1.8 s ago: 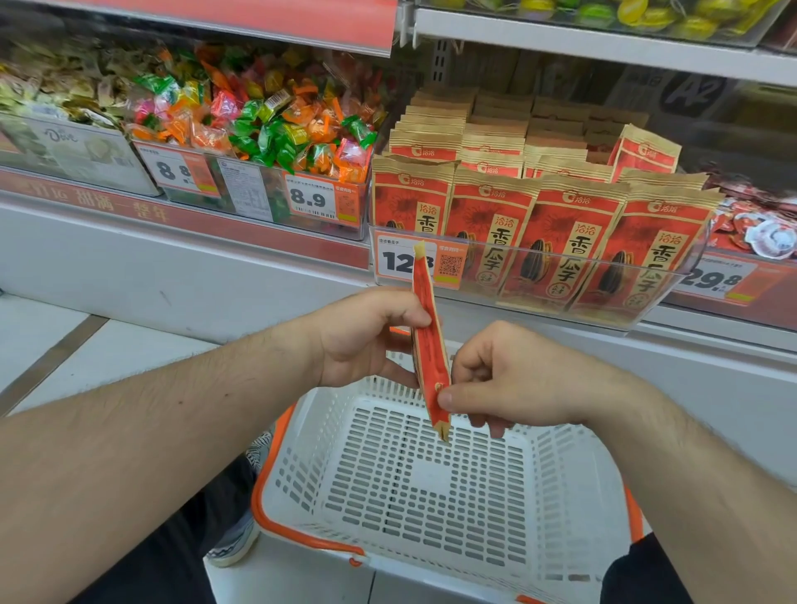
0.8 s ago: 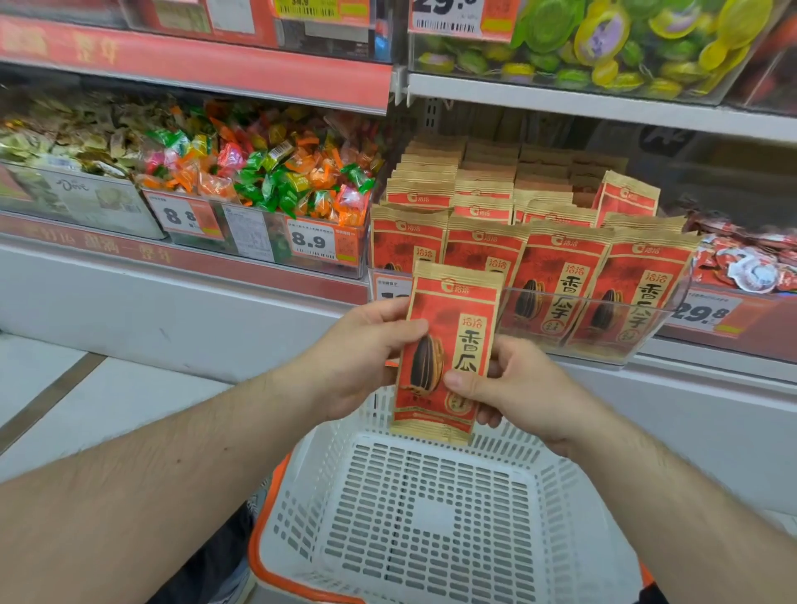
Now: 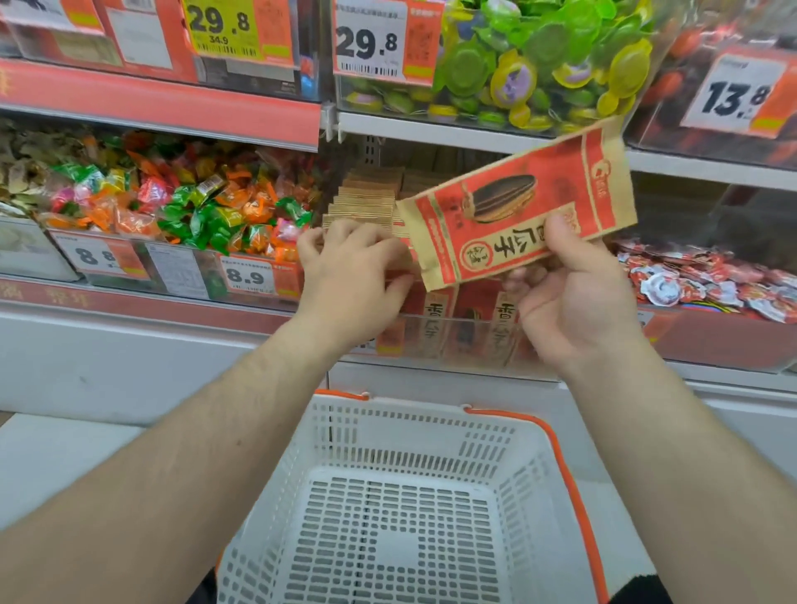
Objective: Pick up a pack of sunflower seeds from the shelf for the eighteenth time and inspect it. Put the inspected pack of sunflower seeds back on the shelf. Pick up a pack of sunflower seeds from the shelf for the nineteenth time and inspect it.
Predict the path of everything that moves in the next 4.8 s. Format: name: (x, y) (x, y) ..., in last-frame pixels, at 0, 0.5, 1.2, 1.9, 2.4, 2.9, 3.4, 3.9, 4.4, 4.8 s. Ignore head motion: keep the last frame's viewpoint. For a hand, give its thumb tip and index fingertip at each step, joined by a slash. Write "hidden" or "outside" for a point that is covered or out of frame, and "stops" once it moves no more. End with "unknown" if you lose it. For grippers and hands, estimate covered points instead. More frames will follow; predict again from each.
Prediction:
red and tan sunflower seed pack: (517, 205) (470, 159) (423, 234) (411, 241) hidden hidden hidden hidden hidden hidden
red and tan sunflower seed pack: (430, 311) (430, 311) (430, 311) (430, 311) (419, 283) (465, 235) (429, 399) (414, 390) (413, 400) (414, 389)
left hand: (411, 279)/(406, 265) (407, 275)/(404, 275) (406, 271)/(406, 268) (405, 268)/(405, 264) (399, 273)/(373, 197) (396, 277)/(355, 203) (417, 332)/(429, 331) (393, 382)/(407, 371) (393, 378)/(407, 364) (387, 357)/(400, 353)
right hand: (542, 215)/(536, 211) (481, 163)/(481, 162) (425, 239)/(431, 234) (422, 253)/(432, 263) (426, 232)/(442, 243) (533, 183)/(524, 195) (437, 325)/(441, 337) (429, 374)/(432, 373) (433, 366)/(437, 373) (428, 371)/(422, 368)

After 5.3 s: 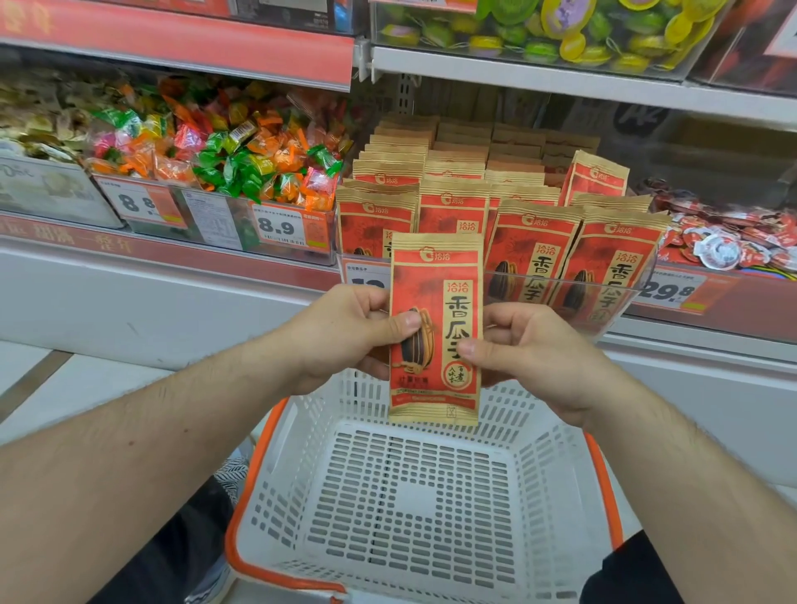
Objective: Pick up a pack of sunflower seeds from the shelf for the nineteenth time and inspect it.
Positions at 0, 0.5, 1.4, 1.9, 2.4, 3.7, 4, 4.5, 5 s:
red and tan sunflower seed pack: (436, 329) (437, 330) (427, 332) (426, 382) (428, 392) (415, 369) (414, 347) (430, 355) (419, 346)
left hand: (420, 319)/(428, 319) (425, 335)/(439, 337) (440, 337)/(432, 314) (449, 378)/(450, 351) (442, 348)/(457, 374) (417, 330)/(439, 334) (417, 298)/(447, 322) (422, 298)/(449, 309) (402, 283)/(439, 304)
right hand: (453, 344)/(447, 333) (458, 370)/(438, 337) (423, 396)/(436, 337) (441, 330)/(442, 354) (441, 326)/(450, 351) (427, 383)/(423, 351) (414, 360)/(412, 352) (471, 299)/(472, 331) (440, 366)/(433, 368)

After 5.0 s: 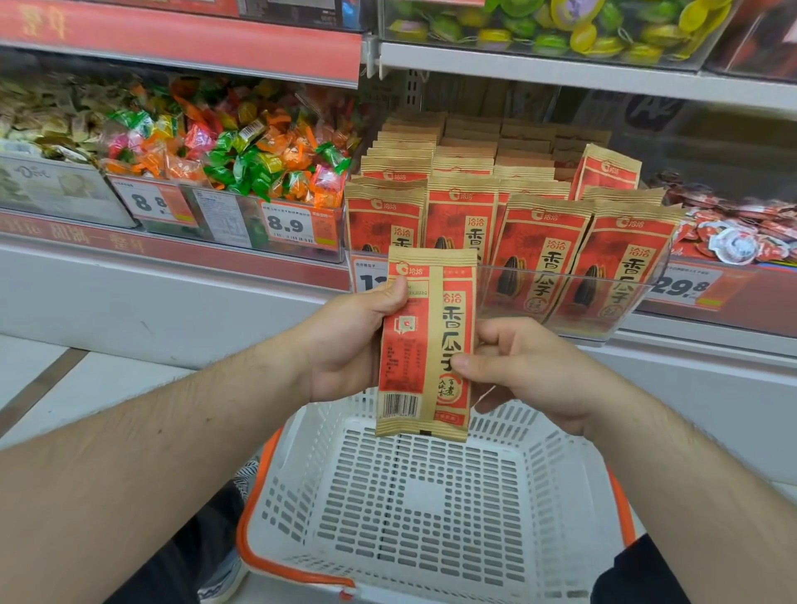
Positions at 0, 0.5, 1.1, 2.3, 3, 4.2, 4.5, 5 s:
red and tan sunflower seed pack: (427, 342) (431, 352) (418, 358) (422, 356) (418, 339) (424, 346) (426, 336) (485, 236)
left hand: (410, 279)/(447, 299) (420, 317)/(446, 319) (449, 345)/(440, 335) (421, 360)/(438, 337) (431, 344)/(426, 308) (418, 337)/(456, 328) (432, 294)/(453, 319) (400, 208)/(429, 250)
right hand: (449, 362)/(441, 364) (461, 387)/(445, 364) (420, 410)/(435, 371) (425, 402)/(450, 421) (415, 426)/(454, 422) (428, 355)/(427, 343) (428, 339)/(439, 331) (497, 250)/(505, 230)

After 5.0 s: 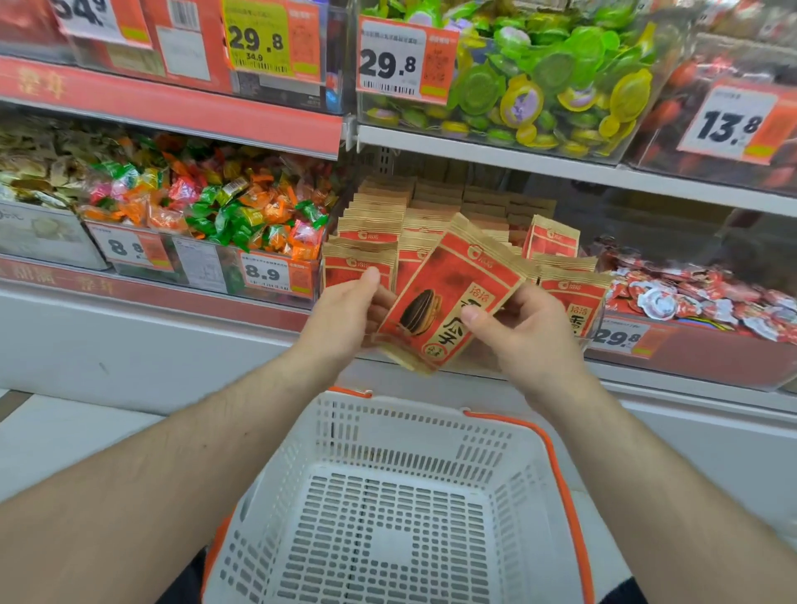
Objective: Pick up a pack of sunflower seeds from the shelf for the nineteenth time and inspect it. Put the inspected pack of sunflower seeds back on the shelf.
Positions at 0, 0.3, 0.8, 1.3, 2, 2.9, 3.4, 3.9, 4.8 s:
red and tan sunflower seed pack: (448, 295) (458, 221) (427, 292) (420, 303) (431, 290) stops
left hand: (373, 268)/(399, 306) (373, 295)/(390, 302) (377, 299)/(392, 309) (391, 301)/(402, 314) (486, 231)/(485, 214) (489, 234)/(492, 193) (501, 229)/(489, 220) (531, 257)/(493, 223) (499, 277)/(493, 238)
right hand: (458, 309)/(464, 293) (464, 233)/(468, 210) (433, 255)/(445, 214) (423, 275)/(416, 248) (487, 235)/(499, 226) (506, 245)/(500, 227) (519, 235)/(510, 204) (521, 232)/(491, 217) (518, 209)/(499, 203)

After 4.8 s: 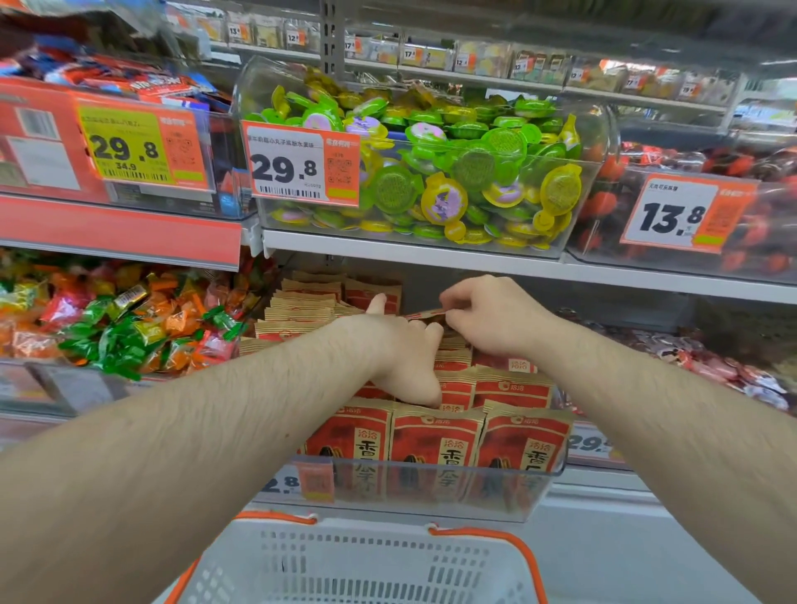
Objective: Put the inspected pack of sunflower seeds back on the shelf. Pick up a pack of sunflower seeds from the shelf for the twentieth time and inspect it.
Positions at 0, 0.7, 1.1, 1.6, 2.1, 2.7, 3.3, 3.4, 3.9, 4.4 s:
red and tan sunflower seed pack: (436, 318) (485, 285) (495, 262) (432, 323) (382, 442) (367, 584) (365, 591) (362, 577) (373, 548) (348, 591)
left hand: (442, 392)/(437, 336) (463, 381)/(438, 317) (398, 327)/(412, 305) (414, 251)/(421, 271) (351, 348)/(391, 338) (334, 460)/(374, 467) (329, 468)/(373, 472) (320, 458)/(364, 463) (340, 481)/(374, 479) (390, 542)/(385, 519)
right hand: (458, 308)/(439, 298) (541, 265)/(537, 261) (564, 242)/(570, 237) (512, 265)/(525, 259) (436, 345)/(437, 322) (416, 470)/(388, 488) (410, 486)/(390, 524) (385, 522)/(380, 560) (377, 601)/(374, 552) outside/(343, 577)

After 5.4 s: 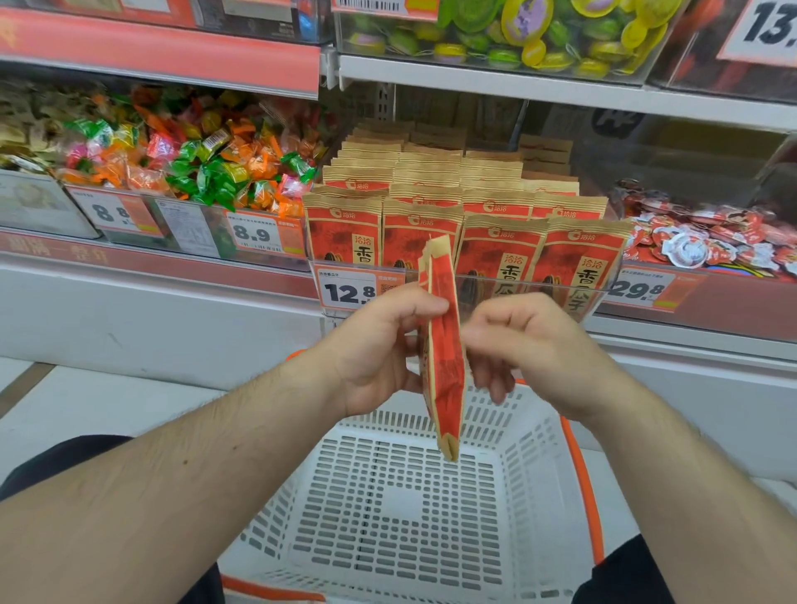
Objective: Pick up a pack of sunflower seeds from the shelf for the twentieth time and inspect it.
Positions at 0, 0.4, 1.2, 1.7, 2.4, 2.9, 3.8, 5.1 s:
red and tan sunflower seed pack: (442, 349) (433, 333) (417, 346) (433, 350) (431, 342) (431, 341) (438, 383) (442, 337)
left hand: (446, 313)/(460, 311) (426, 299)/(436, 298) (417, 277)/(456, 301) (405, 271)/(444, 286) (379, 279)/(422, 291) (437, 288)/(443, 303) (447, 353)/(469, 345) (432, 273)/(461, 283)
right hand: (452, 336)/(469, 364) (447, 388)/(459, 407) (420, 332)/(436, 330) (480, 293)/(472, 325) (441, 367)/(445, 346) (433, 384)/(442, 348) (448, 322)/(458, 361) (449, 332)/(450, 329)

